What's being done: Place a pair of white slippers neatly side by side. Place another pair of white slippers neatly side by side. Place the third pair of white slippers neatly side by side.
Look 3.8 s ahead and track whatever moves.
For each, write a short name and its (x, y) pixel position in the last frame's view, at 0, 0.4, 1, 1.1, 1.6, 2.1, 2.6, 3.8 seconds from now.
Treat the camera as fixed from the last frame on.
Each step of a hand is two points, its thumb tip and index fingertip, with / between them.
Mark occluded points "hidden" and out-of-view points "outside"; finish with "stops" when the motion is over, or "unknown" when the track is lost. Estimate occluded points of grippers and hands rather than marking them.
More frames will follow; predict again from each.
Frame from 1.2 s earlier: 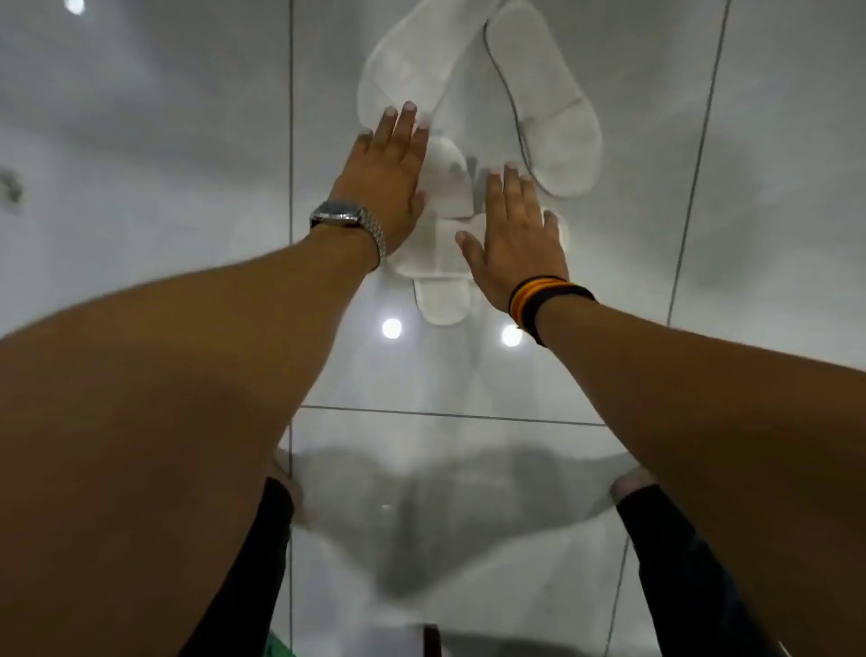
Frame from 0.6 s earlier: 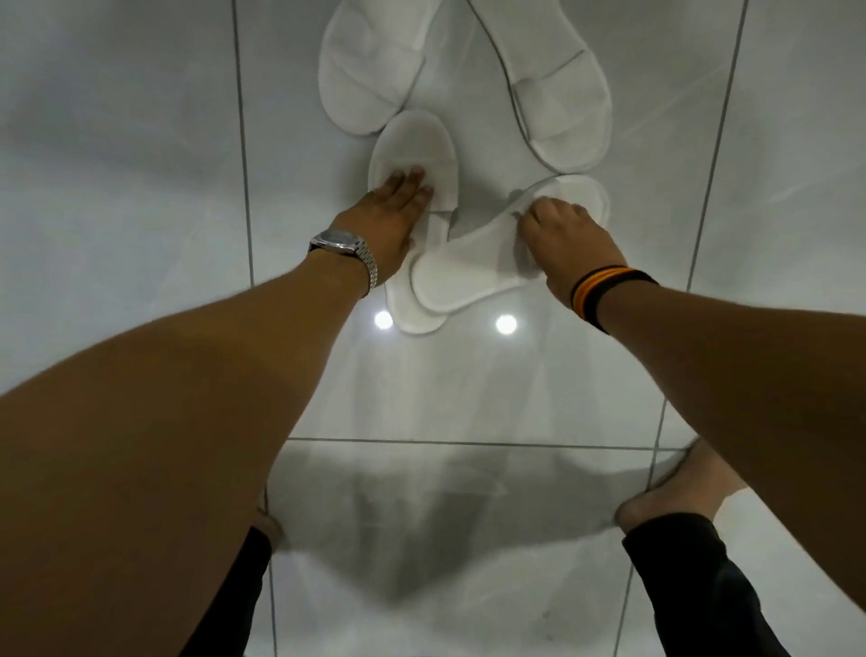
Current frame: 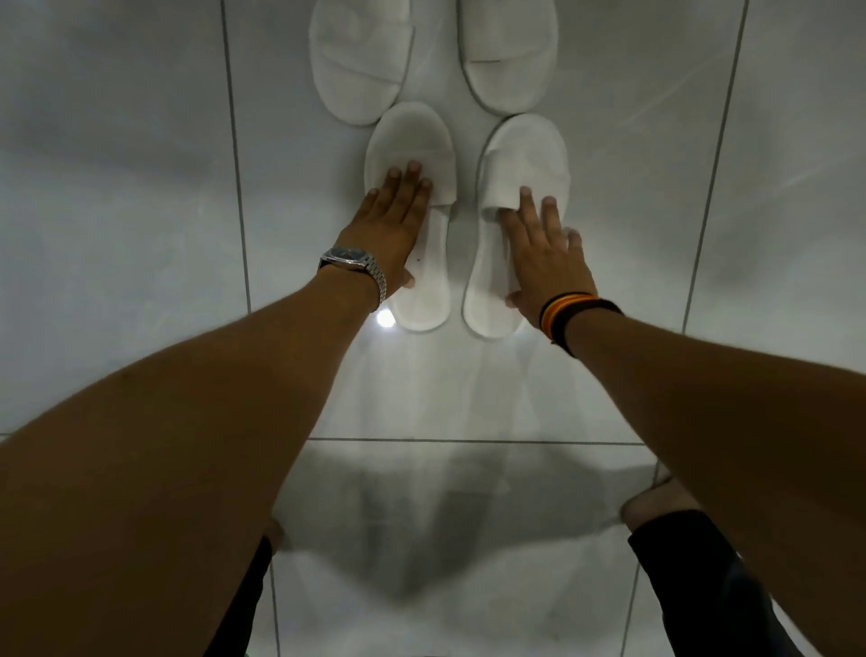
white slipper: (413, 217) (454, 240) (561, 262) (585, 251) (630, 195) (686, 137) stops
white slipper: (511, 225) (536, 229) (565, 176) (566, 163) (564, 146) (602, 136) (604, 126) (604, 126)
white slipper: (363, 38) (363, 38) (363, 38) (363, 38) (363, 38) (363, 38) (363, 38) (253, 112)
white slipper: (507, 30) (507, 30) (507, 30) (507, 30) (507, 30) (507, 30) (507, 30) (134, 95)
left hand: (408, 282)/(419, 180) (441, 263)/(467, 184) (524, 261)/(522, 181) (558, 259)/(523, 195) (516, 228)/(551, 151) (582, 226)/(596, 143) (451, 101)/(484, 21) (245, 215)/(251, 136)
right hand: (515, 294)/(515, 203) (497, 316)/(548, 254) (653, 240)/(645, 183) (650, 245)/(663, 187) (580, 271)/(622, 198) (660, 230)/(682, 140) (590, 176)/(613, 76) (346, 235)/(337, 162)

